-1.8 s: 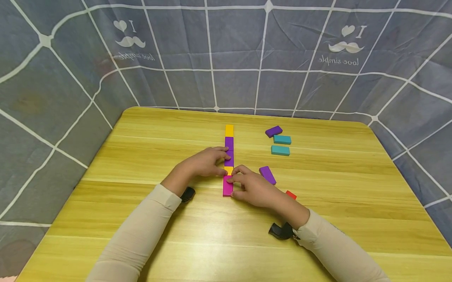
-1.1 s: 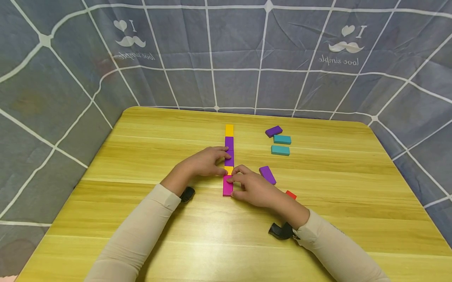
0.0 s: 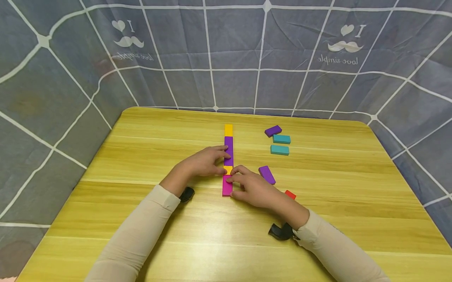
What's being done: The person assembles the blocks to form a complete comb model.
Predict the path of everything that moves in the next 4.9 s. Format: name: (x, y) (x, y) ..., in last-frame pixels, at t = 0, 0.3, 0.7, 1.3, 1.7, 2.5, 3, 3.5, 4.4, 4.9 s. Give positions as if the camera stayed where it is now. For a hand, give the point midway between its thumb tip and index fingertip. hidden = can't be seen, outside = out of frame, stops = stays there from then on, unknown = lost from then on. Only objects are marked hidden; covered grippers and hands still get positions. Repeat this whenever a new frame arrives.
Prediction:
red block: (290, 196) (290, 196) (290, 196) (290, 196) (290, 196) (290, 196) (290, 196) (290, 196) (284, 207) (283, 207)
right hand: (226, 188) (225, 188) (226, 187) (226, 186) (235, 183) (259, 179) (273, 184) (284, 196) (285, 206) (284, 208)

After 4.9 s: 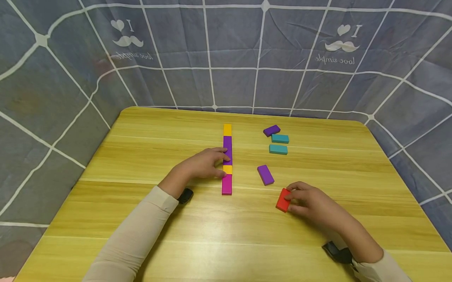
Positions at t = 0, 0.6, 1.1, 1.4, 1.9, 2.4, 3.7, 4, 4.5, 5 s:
red block: (284, 200) (280, 197) (277, 196) (273, 196) (269, 196) (269, 195) (259, 195) (256, 195) (252, 192) (251, 192)
right hand: (284, 206) (279, 206) (275, 205) (272, 205) (267, 206) (267, 206) (257, 206) (255, 205) (250, 203) (248, 205)

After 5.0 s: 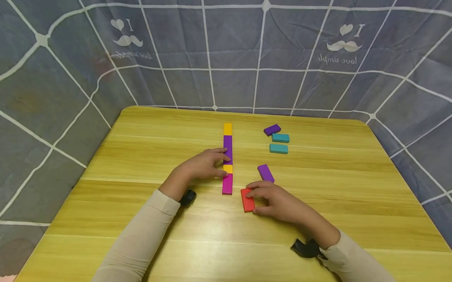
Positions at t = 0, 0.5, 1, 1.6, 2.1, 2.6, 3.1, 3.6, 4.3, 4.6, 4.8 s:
red block: (248, 200) (240, 205) (235, 208) (230, 207) stops
right hand: (247, 206) (240, 212) (234, 213) (228, 214) (227, 211) (227, 211) (226, 212) (225, 212) (228, 207) (240, 188) (253, 170)

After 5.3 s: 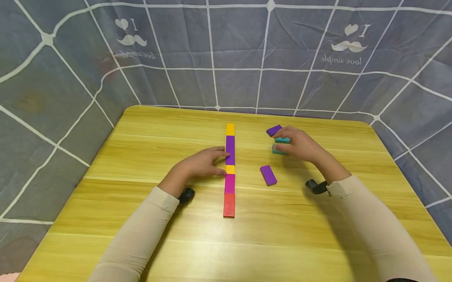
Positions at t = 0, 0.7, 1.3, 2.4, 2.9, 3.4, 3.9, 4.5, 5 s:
dark purple block: (274, 130) (274, 131) (273, 131) (263, 129) (256, 129) (250, 128) (246, 127) (243, 128) (242, 128)
right hand: (272, 143) (275, 129) (270, 130) (264, 129) (257, 129) (252, 128) (247, 128) (244, 128) (243, 128)

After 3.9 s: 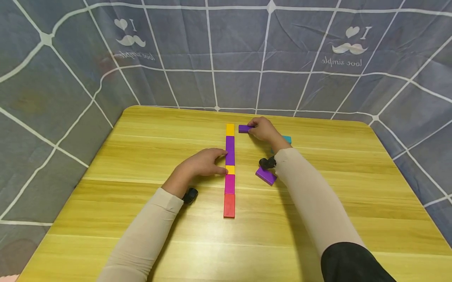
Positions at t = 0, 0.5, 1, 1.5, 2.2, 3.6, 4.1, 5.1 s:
right hand: (247, 129) (244, 129) (243, 129) (242, 129) (242, 128) (287, 123) (295, 126) (288, 132)

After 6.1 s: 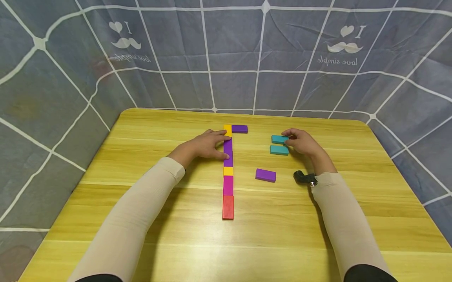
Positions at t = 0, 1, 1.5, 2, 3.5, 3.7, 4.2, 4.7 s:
teal block: (280, 139) (280, 140) (279, 140) (277, 139) (271, 139) (268, 138) (262, 137) (257, 137)
right hand: (282, 139) (281, 139) (281, 139) (281, 137) (273, 138) (270, 137) (265, 136) (259, 136)

